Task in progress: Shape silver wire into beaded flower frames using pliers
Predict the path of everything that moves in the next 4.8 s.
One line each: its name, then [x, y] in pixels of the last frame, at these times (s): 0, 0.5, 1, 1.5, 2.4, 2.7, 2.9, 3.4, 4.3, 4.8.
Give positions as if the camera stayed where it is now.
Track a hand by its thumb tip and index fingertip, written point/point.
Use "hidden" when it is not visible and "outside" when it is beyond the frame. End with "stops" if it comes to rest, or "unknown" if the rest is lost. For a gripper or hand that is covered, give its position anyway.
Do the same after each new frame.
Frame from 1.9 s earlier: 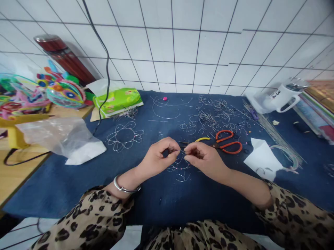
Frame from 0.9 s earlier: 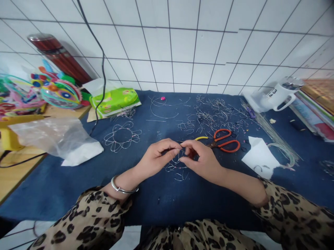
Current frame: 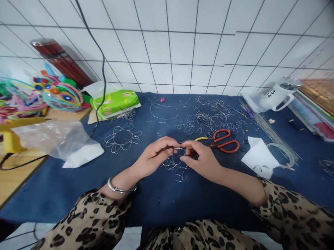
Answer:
silver wire flower frame: [175, 160] [178, 164] [177, 162] [180, 162] [181, 163] [180, 161] [180, 162] [179, 165] [180, 165] [179, 162]
left hand: [172, 149]/[180, 147] [176, 160]/[180, 156] [172, 148]/[175, 145] [173, 147]/[179, 144] [174, 154]/[182, 142] [174, 152]/[178, 143] [175, 152]/[178, 150] [176, 153]/[179, 154] [176, 154]/[181, 152] [175, 152]/[179, 150]
right hand: [183, 158]/[181, 148] [184, 157]/[182, 149] [184, 159]/[181, 146] [186, 156]/[182, 147] [186, 155]/[185, 147] [187, 155]/[184, 147] [186, 157]/[183, 147] [181, 168]/[178, 150] [183, 164]/[182, 151] [184, 163]/[184, 149]

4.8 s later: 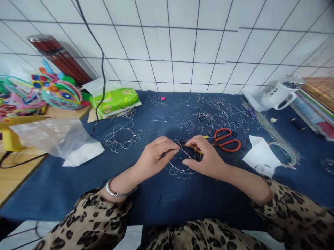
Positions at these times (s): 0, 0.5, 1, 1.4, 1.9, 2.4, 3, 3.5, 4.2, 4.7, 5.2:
silver wire flower frame: [181, 161] [173, 150] [171, 151] [168, 151] [171, 152] [172, 152] [170, 151] [163, 145] stops
yellow-handled pliers: [198, 146] [198, 146] [198, 146] [198, 146] [198, 146] [198, 146] [192, 147] [186, 153] [213, 165] [240, 183] [244, 172]
left hand: [176, 151]/[181, 149] [166, 143]/[170, 141] [165, 142]/[168, 141] [164, 142]/[167, 141] [167, 143]/[170, 142] [167, 144]/[170, 142] [166, 143]/[170, 141] [157, 135]/[160, 134] stops
right hand: [185, 162]/[186, 148] [205, 148]/[203, 149] [202, 156]/[197, 156] [205, 162]/[203, 163] [202, 166]/[203, 167] [200, 167]/[201, 163] [206, 148]/[201, 142] [194, 147]/[194, 147] [225, 157]/[222, 156] [247, 173]/[243, 173] [249, 162]/[244, 161]

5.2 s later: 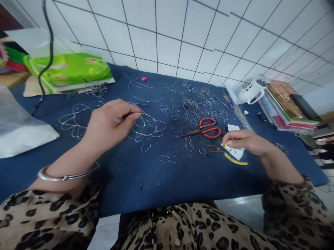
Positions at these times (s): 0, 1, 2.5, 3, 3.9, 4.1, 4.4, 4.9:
yellow-handled pliers: [225, 151] [214, 153] [192, 155] [196, 138] [206, 140] [205, 140] [206, 137] [206, 140]
left hand: [137, 115]/[140, 114] [140, 116]/[144, 117] [140, 116]/[146, 118] [134, 111]/[139, 111] [142, 117]/[144, 115] stops
right hand: [228, 145]/[223, 145] [216, 151]/[214, 147] [195, 160]/[193, 149] [197, 141]/[198, 138] [207, 143]/[207, 139] [207, 143]/[207, 140] [207, 140]/[207, 135] [207, 144]/[207, 139]

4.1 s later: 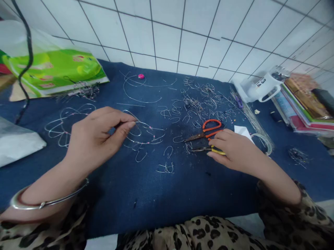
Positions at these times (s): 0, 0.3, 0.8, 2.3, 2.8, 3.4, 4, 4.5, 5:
yellow-handled pliers: [209, 149] [210, 145] [210, 149] [210, 150] [207, 149] [207, 154] [203, 154] [203, 151] [192, 156]
left hand: [131, 124]/[134, 122] [132, 124]/[135, 122] [132, 124]/[135, 122] [133, 125]/[136, 123] [132, 126]/[136, 123] [131, 125]/[136, 123] [131, 126]/[137, 123] [133, 127]/[138, 125] [133, 127]/[141, 126]
right hand: [211, 153]/[211, 148] [211, 149]/[211, 142] [212, 153]/[212, 147] [213, 152]/[210, 143] [214, 152]/[208, 144] [215, 160]/[208, 151] [209, 159]/[206, 150] [208, 158]/[208, 149] [191, 163]/[193, 161]

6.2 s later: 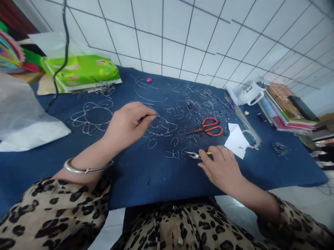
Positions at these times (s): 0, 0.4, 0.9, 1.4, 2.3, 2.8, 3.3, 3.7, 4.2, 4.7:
yellow-handled pliers: [200, 156] [200, 155] [201, 146] [206, 139] [200, 125] [181, 110] [179, 113] stops
right hand: [203, 163]/[201, 152] [202, 163]/[201, 150] [200, 151]/[200, 145] [206, 141]/[207, 141] [201, 130]/[199, 124] [182, 117]/[181, 107] [182, 119]/[181, 110] [181, 119]/[180, 111] [179, 119]/[176, 115] [178, 119]/[175, 115]

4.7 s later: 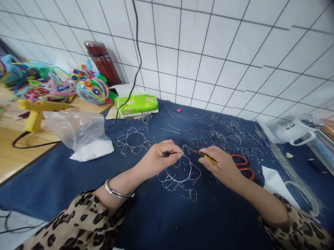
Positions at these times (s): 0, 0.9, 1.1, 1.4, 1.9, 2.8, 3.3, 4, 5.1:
silver wire flower frame: [180, 169] [178, 171] [178, 170] [179, 170] [178, 166] [179, 171] [179, 172] [178, 175] [178, 178]
yellow-handled pliers: [201, 154] [200, 155] [200, 155] [199, 156] [202, 152] [201, 155] [201, 158] [201, 161] [201, 163]
left hand: [181, 155]/[182, 158] [181, 156]/[182, 158] [181, 156]/[182, 158] [183, 156]/[181, 159] [181, 153]/[181, 154] [182, 156]/[182, 158] [183, 158]/[182, 161] [183, 159]/[183, 163] [184, 162]/[183, 166]
right hand: [200, 160]/[198, 152] [199, 160]/[197, 155] [198, 161]/[196, 155] [198, 161]/[196, 156] [202, 158]/[200, 151] [202, 164]/[201, 152] [202, 166]/[201, 154] [200, 170]/[202, 159] [200, 170]/[203, 159]

